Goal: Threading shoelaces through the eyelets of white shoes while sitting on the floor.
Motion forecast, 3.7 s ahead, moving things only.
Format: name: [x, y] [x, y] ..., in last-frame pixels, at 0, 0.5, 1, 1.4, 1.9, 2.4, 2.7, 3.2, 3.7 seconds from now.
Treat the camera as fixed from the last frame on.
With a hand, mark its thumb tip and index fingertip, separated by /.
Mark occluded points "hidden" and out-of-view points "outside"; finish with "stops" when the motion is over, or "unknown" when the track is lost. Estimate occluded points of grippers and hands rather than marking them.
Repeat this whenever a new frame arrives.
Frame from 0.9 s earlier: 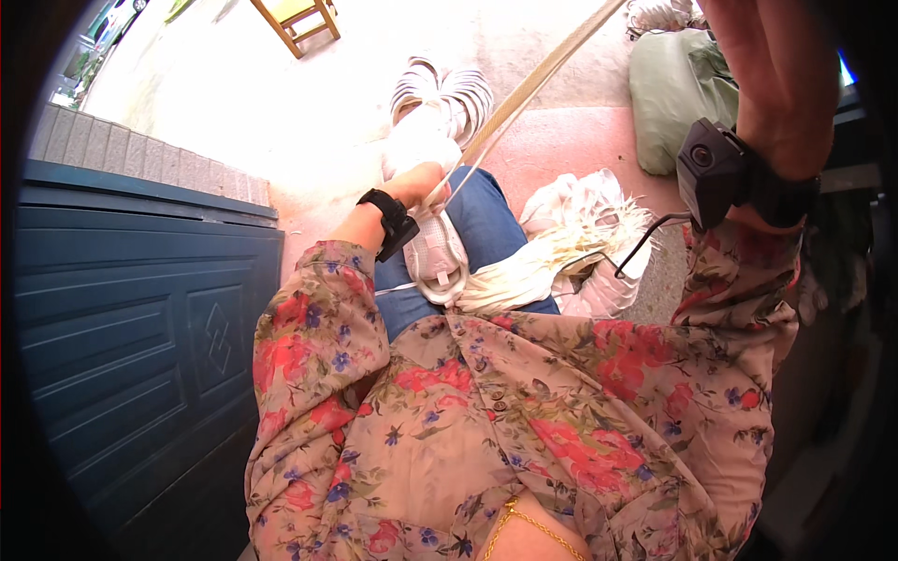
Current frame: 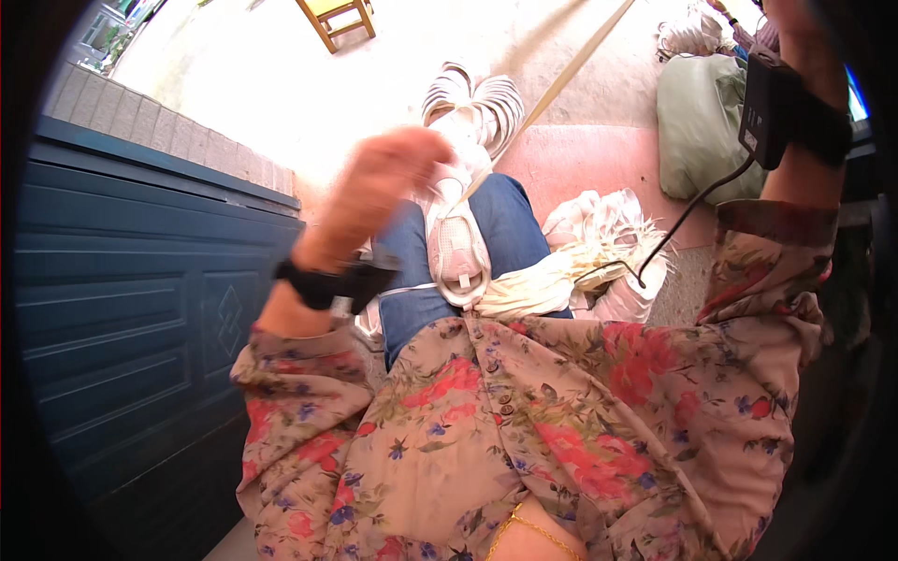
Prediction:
white shoelace: hidden [418, 231] [449, 220] [448, 223] [449, 222] [451, 221] [454, 222] [463, 219] [481, 208]
left hand: [411, 153]/[427, 158] [213, 236]/[223, 228] [421, 224]/[421, 224] [422, 239]/[422, 237] [427, 227]/[423, 231] [437, 228]/[429, 233] [446, 244]/[433, 235] [451, 223]/[444, 219] [464, 212]/[458, 210]

